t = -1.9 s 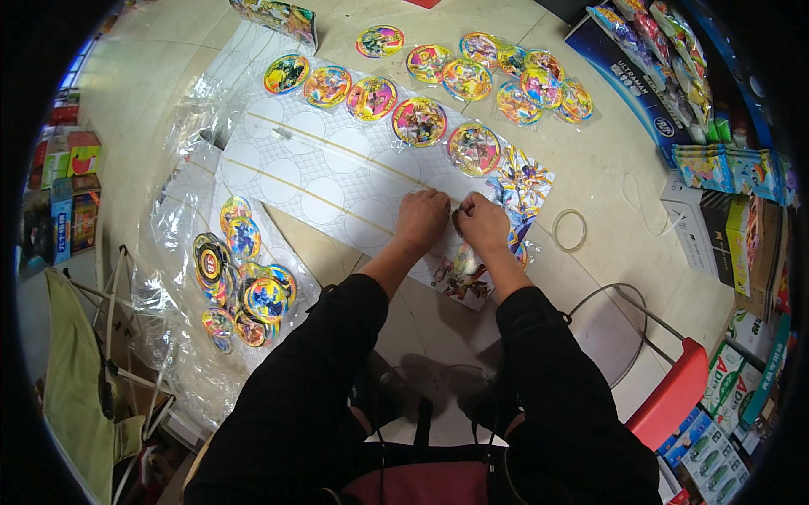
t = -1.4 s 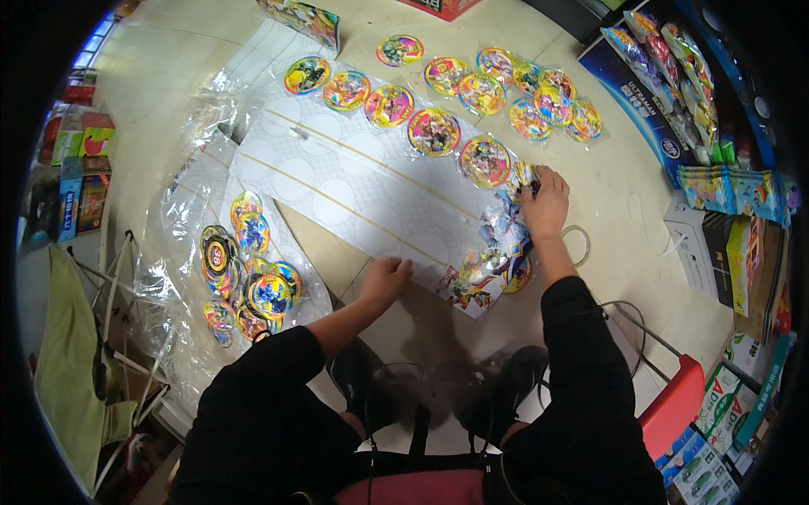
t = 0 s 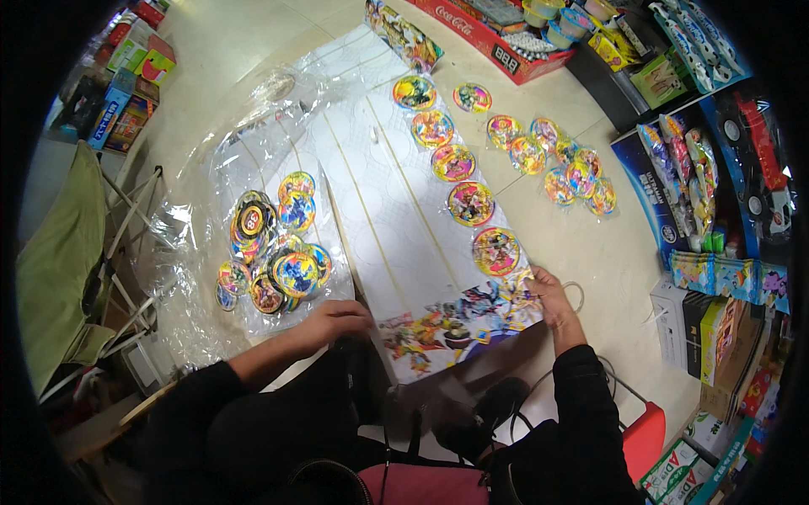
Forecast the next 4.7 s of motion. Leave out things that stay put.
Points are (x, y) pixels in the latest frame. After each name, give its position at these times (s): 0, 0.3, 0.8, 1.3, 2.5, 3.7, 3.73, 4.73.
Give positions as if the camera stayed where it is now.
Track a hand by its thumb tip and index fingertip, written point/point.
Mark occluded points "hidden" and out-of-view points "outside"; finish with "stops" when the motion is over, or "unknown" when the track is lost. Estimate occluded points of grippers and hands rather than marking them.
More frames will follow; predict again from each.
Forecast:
white cartoon display sheet with round toy packs: (420, 227) (376, 225) (370, 239) (366, 235) (376, 229) (382, 220) stops
left hand: (362, 323)/(368, 326) (330, 358)/(336, 342) (307, 335)/(315, 334) (284, 307)/(287, 302) (331, 287)/(332, 303) (334, 300)/(331, 316) stops
right hand: (523, 280)/(518, 271) (445, 317)/(441, 303) (378, 324)/(380, 322) (338, 289)/(335, 283) (339, 284)/(340, 278) (443, 126)/(450, 111) (442, 128)/(448, 112) (434, 136)/(443, 119)

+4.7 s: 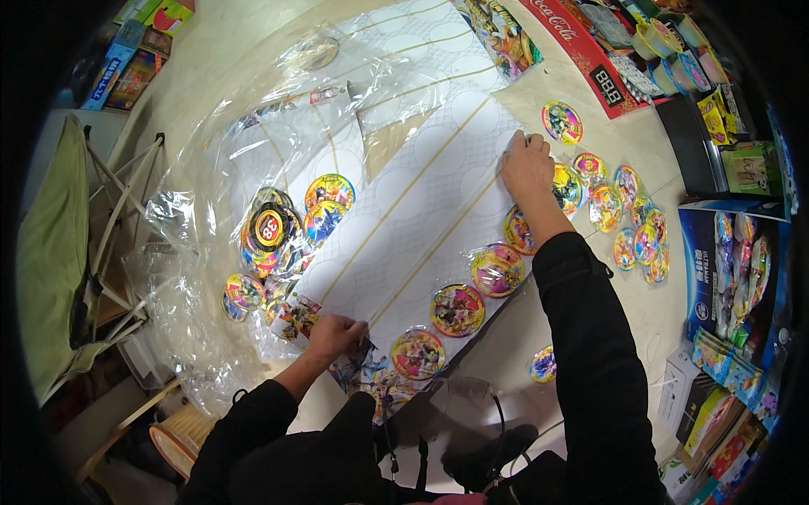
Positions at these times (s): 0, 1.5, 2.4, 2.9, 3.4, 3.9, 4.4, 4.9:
white cartoon display sheet with round toy packs: (430, 250) (417, 268) (393, 289) (575, 300) hidden hidden hidden hidden
left hand: (363, 324)/(356, 338) (317, 327)/(321, 336) (242, 330)/(292, 292) (58, 304)/(309, 93) unknown
right hand: (508, 155)/(522, 136) (444, 243)/(446, 223) (381, 332)/(366, 306) unknown

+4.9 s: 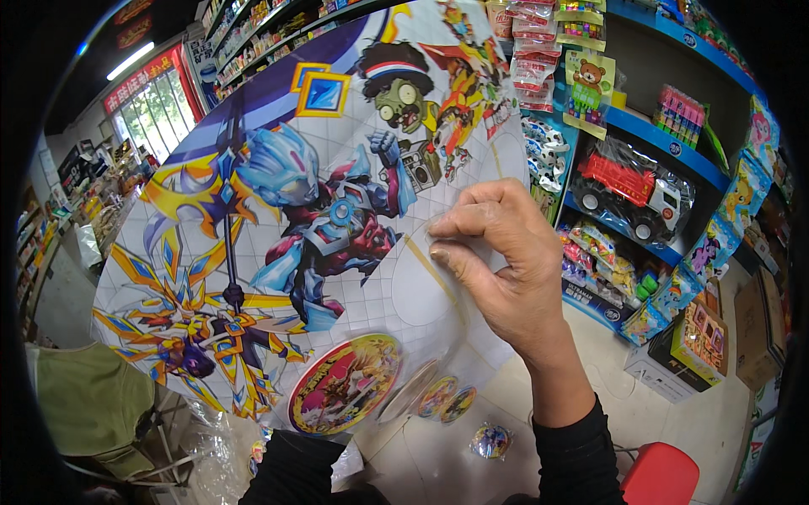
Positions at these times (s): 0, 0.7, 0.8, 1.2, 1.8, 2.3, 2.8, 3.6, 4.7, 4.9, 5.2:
white cartoon display sheet with round toy packs: (411, 284) (416, 286) (415, 285) (424, 301) (421, 287) (412, 280) (420, 288) (428, 293) stops
left hand: (325, 351)/(363, 343) (344, 355)/(382, 350) (345, 355)/(382, 350) (343, 356)/(382, 352) (334, 344)/(371, 336) (323, 341)/(362, 325) (304, 331)/(334, 314) (312, 330)/(347, 315) stops
right hand: (438, 253)/(439, 229) (436, 250)/(444, 229) (434, 249)/(441, 219) (442, 235)/(446, 201) (447, 229)/(451, 222) (439, 236)/(439, 227) (449, 255)/(437, 247) (459, 261)/(453, 257) stops

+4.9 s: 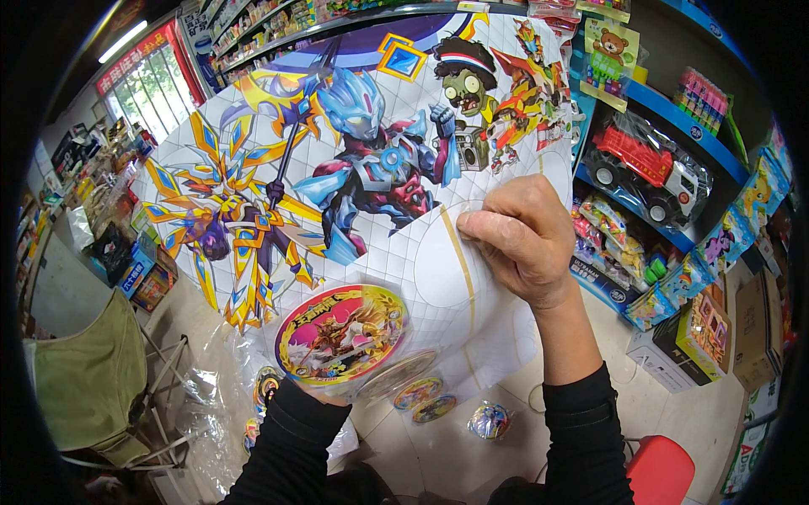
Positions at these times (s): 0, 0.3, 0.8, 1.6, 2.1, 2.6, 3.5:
white cartoon display sheet with round toy packs: (432, 265) (434, 266) (435, 267) (428, 262) (408, 270) (359, 366) (375, 396)
left hand: (300, 306)/(336, 288) (298, 306)/(342, 288) (314, 308)/(354, 293) (321, 310)/(366, 305) (298, 284)/(346, 280) (258, 353)/(284, 347) (317, 412)/(325, 396)
right hand: (466, 230)/(463, 222) (466, 231)/(465, 224) (467, 229)/(464, 226) (447, 222)/(463, 209) (426, 241)/(431, 234) (339, 362)/(341, 360) (345, 409)/(339, 402)

